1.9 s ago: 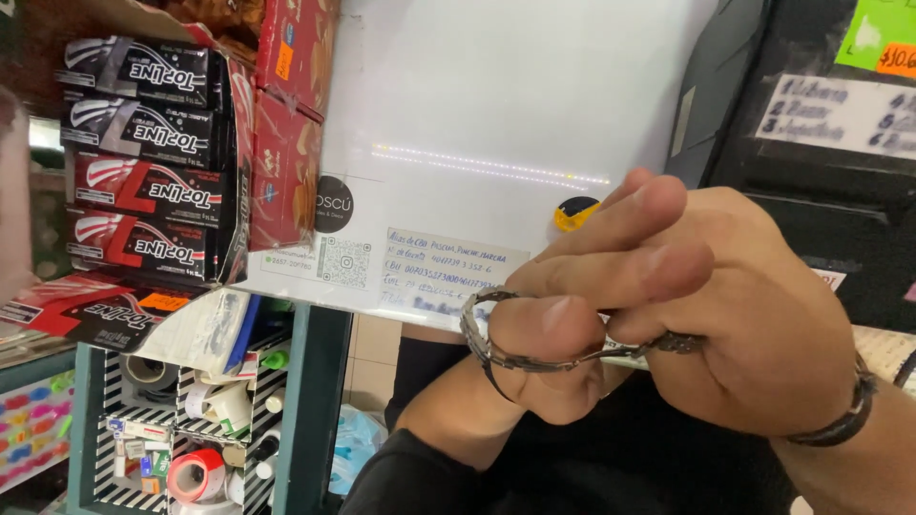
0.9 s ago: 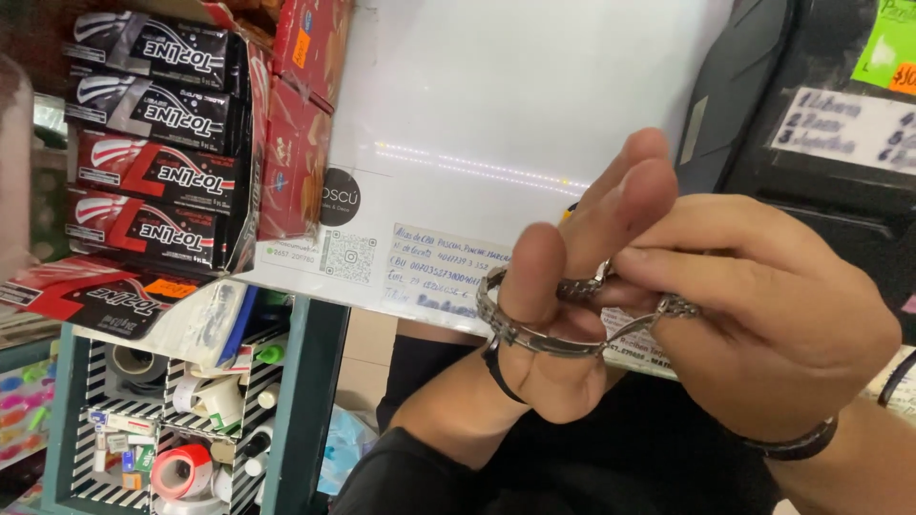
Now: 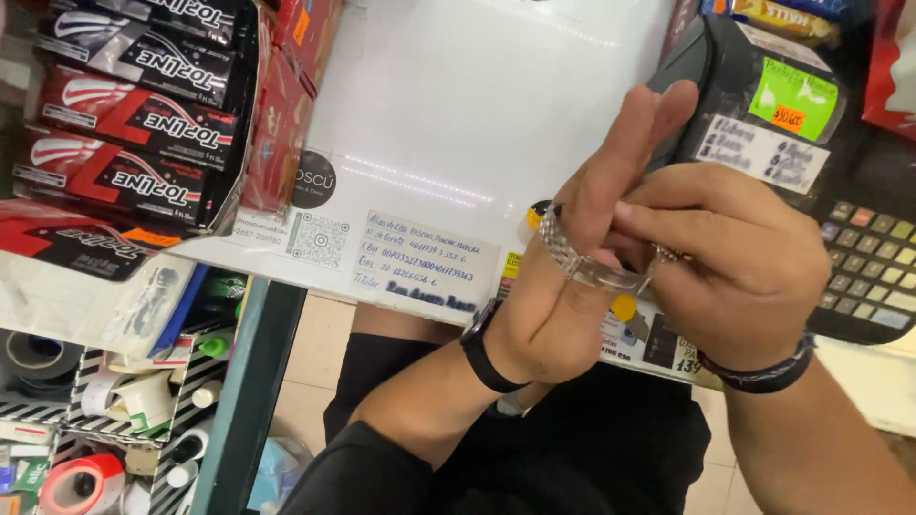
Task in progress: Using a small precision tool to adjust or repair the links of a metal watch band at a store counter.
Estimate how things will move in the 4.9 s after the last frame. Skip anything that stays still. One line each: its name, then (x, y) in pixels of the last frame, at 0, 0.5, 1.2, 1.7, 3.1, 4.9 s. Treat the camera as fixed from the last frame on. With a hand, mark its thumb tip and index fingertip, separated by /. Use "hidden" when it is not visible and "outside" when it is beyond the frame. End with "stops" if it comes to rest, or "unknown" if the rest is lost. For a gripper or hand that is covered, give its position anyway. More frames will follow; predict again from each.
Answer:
silver metal-band wristwatch: (601, 257) (595, 277) (625, 263) (789, 368) (729, 319) (670, 257)
left hand: (613, 244)/(640, 96) (619, 333)/(665, 176) (682, 322)/(673, 123) (808, 373)/(905, 334) (743, 333)/(838, 256) (695, 297)/(707, 216)
right hand: (638, 218)/(618, 210) (619, 229)/(611, 247) (659, 262)/(648, 240) outside outside unknown

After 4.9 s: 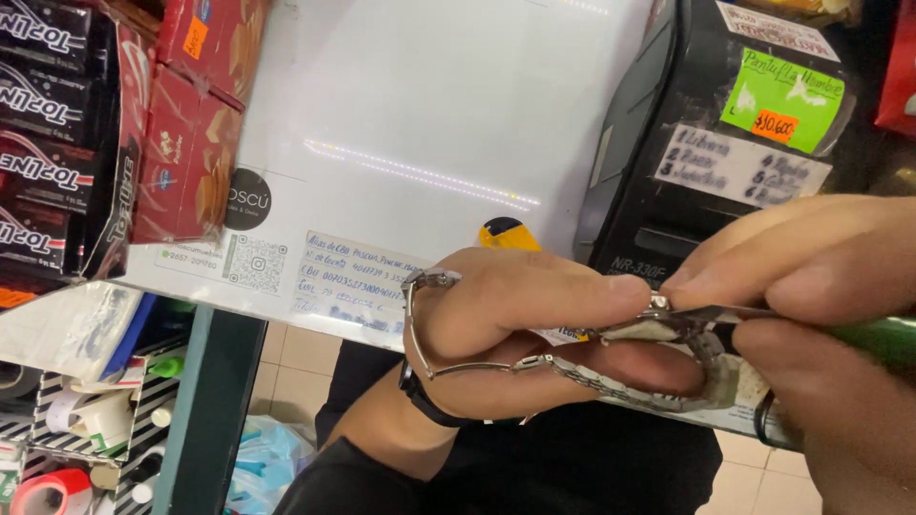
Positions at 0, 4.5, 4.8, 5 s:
silver metal-band wristwatch: (587, 336) (583, 368) (552, 359) (510, 364)
left hand: (618, 388)/(630, 290) (599, 361)/(628, 335) (645, 368)/(639, 330) (621, 354)/(610, 340)

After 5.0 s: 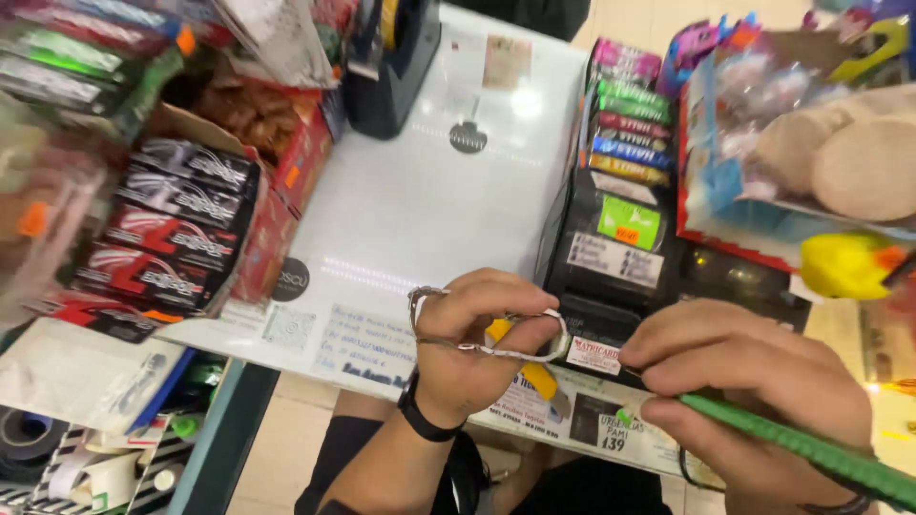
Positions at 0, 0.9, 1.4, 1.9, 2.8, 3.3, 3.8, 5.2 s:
silver metal-band wristwatch: (494, 326) (523, 338) (562, 427) outside outside outside outside outside
green utility knife: (794, 443) (817, 396) (811, 392) (803, 388) outside outside hidden hidden
left hand: (556, 318)/(546, 300) (575, 346)/(582, 296) (631, 432)/(643, 398) outside/(872, 509) outside unknown
right hand: (650, 406)/(648, 370) (764, 416)/(776, 434) (784, 418)/(803, 411) (785, 417)/(782, 418) outside outside outside outside

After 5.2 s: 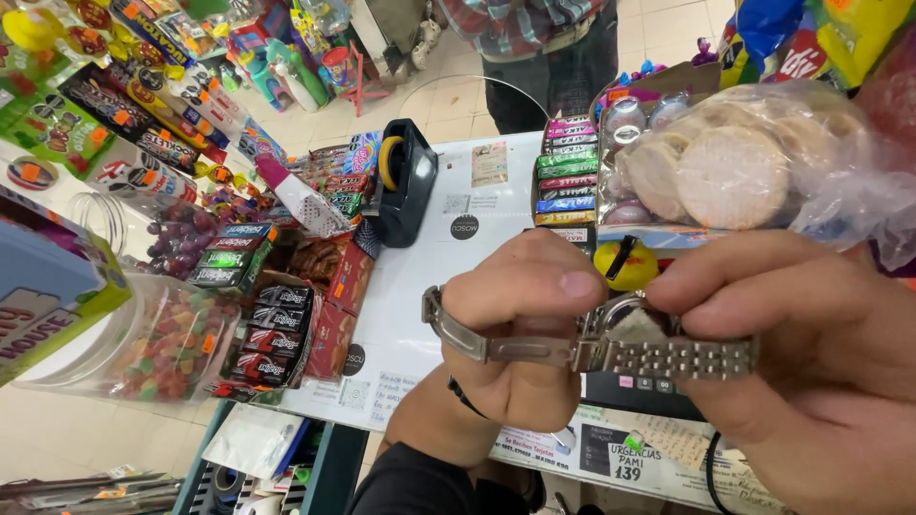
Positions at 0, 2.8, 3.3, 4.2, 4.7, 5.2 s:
silver metal-band wristwatch: (608, 340) (624, 355) (629, 357) (675, 306) (663, 295) (662, 329)
left hand: (549, 343)/(589, 280) (578, 290)/(629, 273) (590, 281)/(649, 271) (654, 304)/(692, 276) (513, 207)/(567, 211) (612, 312)/(661, 313)

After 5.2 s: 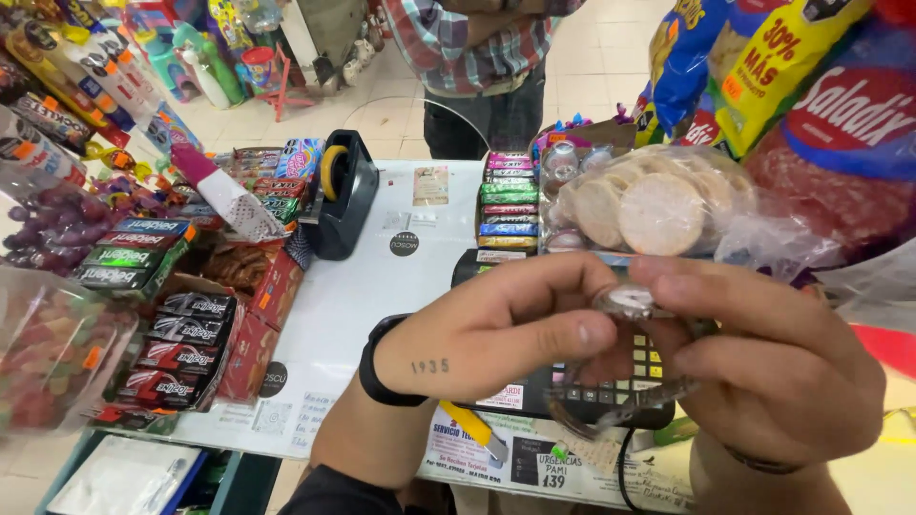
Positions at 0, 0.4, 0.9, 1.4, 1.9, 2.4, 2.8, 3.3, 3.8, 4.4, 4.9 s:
silver metal-band wristwatch: (627, 336) (636, 259) (671, 283) (659, 302) (658, 298) (647, 288) (657, 292) (652, 295) (629, 268) (636, 258) (644, 260)
left hand: (597, 318)/(628, 322) (590, 269)/(614, 285) (646, 311)/(652, 286) (641, 336)/(642, 303) (640, 333)/(621, 305) (632, 324)/(622, 310) (640, 329)/(625, 309) (634, 327)/(623, 306) (619, 313)/(605, 293) (630, 309)/(610, 288) (642, 318)/(626, 286)
right hand: (662, 344)/(686, 357) (697, 280)/(666, 273) (703, 318)/(773, 299) (690, 336)/(741, 308) (705, 325)/(745, 298) (698, 317)/(741, 276) (690, 326)/(742, 283) (699, 322)/(736, 283) (657, 301)/(687, 280) (658, 285)/(687, 277) (670, 281)/(702, 263)

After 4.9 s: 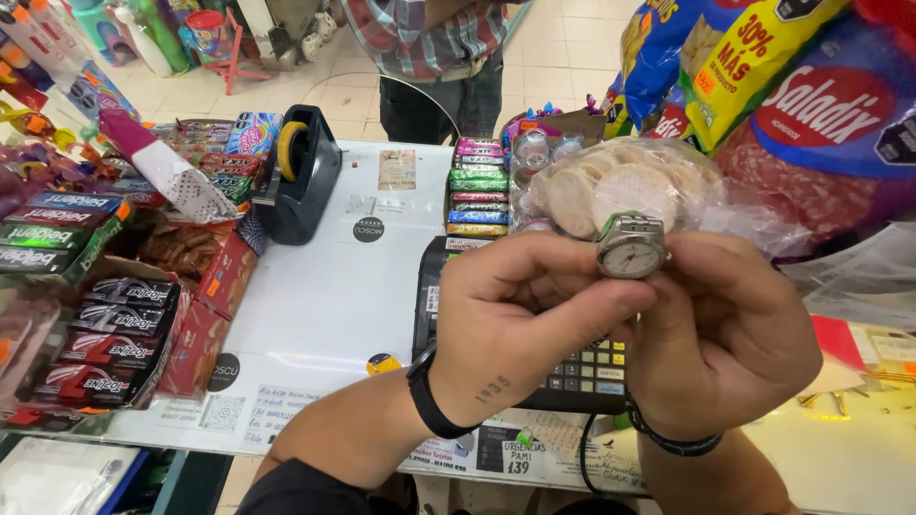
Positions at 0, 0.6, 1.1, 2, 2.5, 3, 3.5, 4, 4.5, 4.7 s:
silver metal-band wristwatch: (631, 249) (631, 249) (629, 250) (628, 247) (636, 249) (654, 255) (653, 250) (593, 295) (454, 405) (428, 419)
left hand: (632, 308)/(615, 274) (633, 307)/(615, 275) (635, 305)/(614, 279) (632, 293)/(615, 278) (636, 293)/(610, 281) (639, 299)/(632, 269) (609, 273)/(633, 234) (577, 335)/(568, 335) (421, 411)/(421, 449) (397, 409)/(437, 444)
right hand: (655, 270)/(685, 253) (656, 269)/(678, 253) (654, 270)/(677, 256) (645, 270)/(671, 253) (660, 270)/(687, 251) (680, 282)/(710, 262) (663, 289)/(736, 279) (591, 335)/(616, 327) (493, 358)/(523, 363) (452, 382)/(468, 391)

